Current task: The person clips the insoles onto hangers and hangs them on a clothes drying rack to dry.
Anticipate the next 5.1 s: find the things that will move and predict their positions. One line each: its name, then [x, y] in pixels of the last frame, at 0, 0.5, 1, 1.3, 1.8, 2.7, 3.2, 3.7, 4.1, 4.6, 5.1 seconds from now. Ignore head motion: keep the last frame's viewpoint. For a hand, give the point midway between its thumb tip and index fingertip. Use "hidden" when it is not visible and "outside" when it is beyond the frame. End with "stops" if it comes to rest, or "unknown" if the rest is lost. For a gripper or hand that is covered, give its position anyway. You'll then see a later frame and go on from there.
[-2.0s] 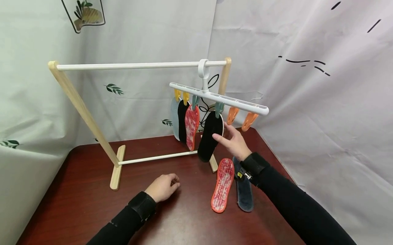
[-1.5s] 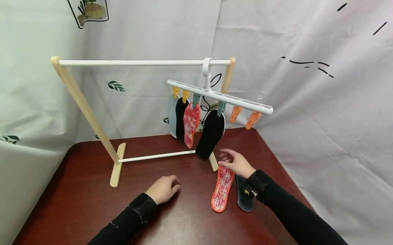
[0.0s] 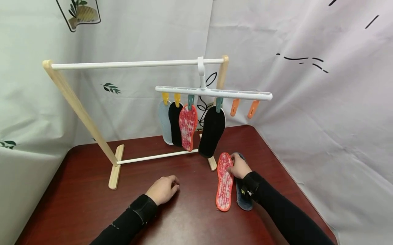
red patterned insole: [225, 182] [229, 187] [233, 190] [234, 191] [232, 188] [232, 160] [231, 155] [231, 152] [232, 151] [233, 148] [234, 143]
left hand: [179, 188] [189, 174] [222, 119] [233, 110] [242, 101] [239, 108] [239, 108] [238, 109] [238, 108] [239, 109] [234, 111]
right hand: [230, 165] [235, 167] [238, 169] [238, 170] [236, 167] [240, 147] [240, 141] [240, 138] [240, 138] [240, 139] [243, 142]

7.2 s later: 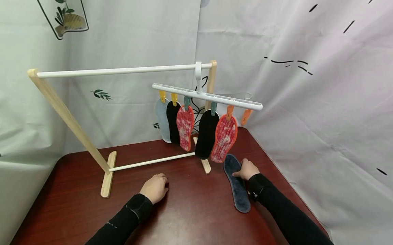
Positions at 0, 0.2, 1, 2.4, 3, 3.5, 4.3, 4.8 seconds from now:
dark gray plush insole: [237, 183] [234, 184] [241, 182] [240, 178] [247, 174] [245, 172] [248, 166] [248, 161]
left hand: [166, 189] [163, 187] [160, 181] [242, 117] [251, 113] [250, 111] [251, 115] [250, 115]
right hand: [239, 172] [237, 172] [252, 171] [251, 166] [257, 162] [254, 160] [256, 153] [257, 148]

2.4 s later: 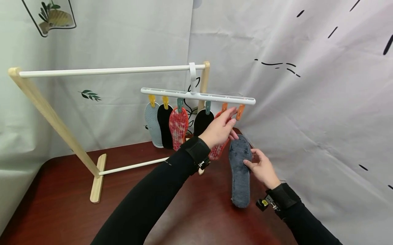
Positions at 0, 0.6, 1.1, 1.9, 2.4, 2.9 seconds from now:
dark gray plush insole: [240, 171] [246, 167] [244, 165] [246, 159] [246, 154] [243, 146]
left hand: [238, 113] [246, 109] stops
right hand: [249, 158] [254, 154] [251, 152] [252, 146] [253, 140] [252, 139]

